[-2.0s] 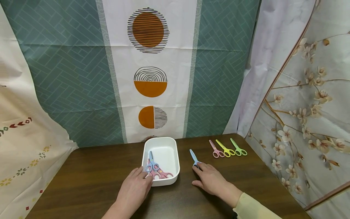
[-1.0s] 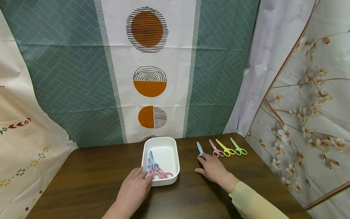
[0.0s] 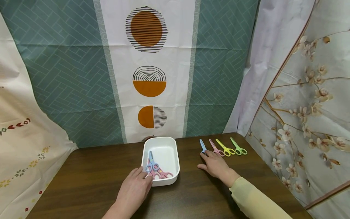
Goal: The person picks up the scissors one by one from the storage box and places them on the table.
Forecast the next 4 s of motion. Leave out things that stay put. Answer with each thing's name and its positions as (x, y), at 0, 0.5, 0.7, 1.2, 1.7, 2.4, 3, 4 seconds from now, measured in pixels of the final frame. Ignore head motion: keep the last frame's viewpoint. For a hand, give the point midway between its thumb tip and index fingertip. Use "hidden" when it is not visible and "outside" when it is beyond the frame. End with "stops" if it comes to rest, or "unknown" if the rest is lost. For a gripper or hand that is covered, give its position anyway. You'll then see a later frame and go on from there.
right hand: (199, 160) (199, 160) (200, 160) (199, 160) (196, 157) (181, 158) (170, 161) (160, 167)

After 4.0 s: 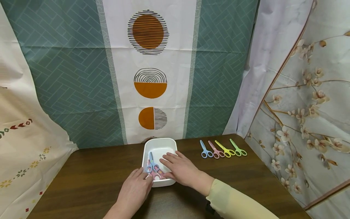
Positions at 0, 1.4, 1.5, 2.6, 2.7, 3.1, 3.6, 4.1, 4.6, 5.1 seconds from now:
right hand: (160, 168) (164, 175) (165, 176) (167, 175) (167, 175) (167, 173) (164, 173) (159, 172) (159, 173) (162, 174)

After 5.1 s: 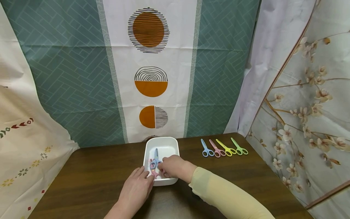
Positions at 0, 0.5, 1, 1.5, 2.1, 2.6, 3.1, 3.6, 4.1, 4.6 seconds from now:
pink safety scissors: (162, 172) (163, 172) (164, 169) (165, 162) (166, 155) (174, 151) (190, 153) (194, 161) (196, 168) (196, 168)
right hand: (163, 173) (164, 175) (162, 174) (165, 172) (168, 166) (174, 163) (189, 165) (194, 172) (195, 178) (194, 180)

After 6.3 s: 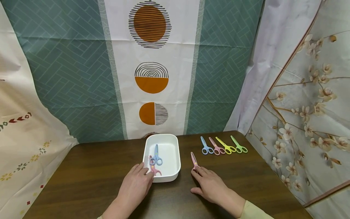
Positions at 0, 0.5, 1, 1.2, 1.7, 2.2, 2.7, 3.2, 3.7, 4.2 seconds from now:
pink safety scissors: (195, 164) (195, 158) (195, 154) (194, 152) (194, 149) (194, 147) stops
right hand: (190, 182) (189, 174) (188, 168) (188, 167) (187, 162) (187, 160) (187, 158) stops

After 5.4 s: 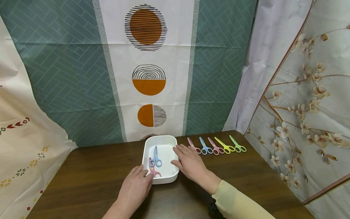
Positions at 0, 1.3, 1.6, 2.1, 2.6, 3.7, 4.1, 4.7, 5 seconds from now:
right hand: (171, 156) (153, 161) (150, 161) (150, 167) (152, 169) (157, 167) stops

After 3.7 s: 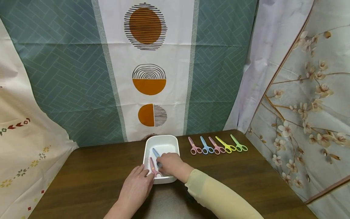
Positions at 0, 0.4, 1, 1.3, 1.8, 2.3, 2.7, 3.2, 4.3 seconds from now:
blue safety scissors: (158, 157) (158, 156) (158, 157) (159, 156) (161, 154) (164, 153) (169, 150) (178, 151) (201, 163)
right hand: (157, 167) (157, 167) (157, 167) (158, 166) (160, 164) (163, 163) (168, 161) (177, 161) (200, 173)

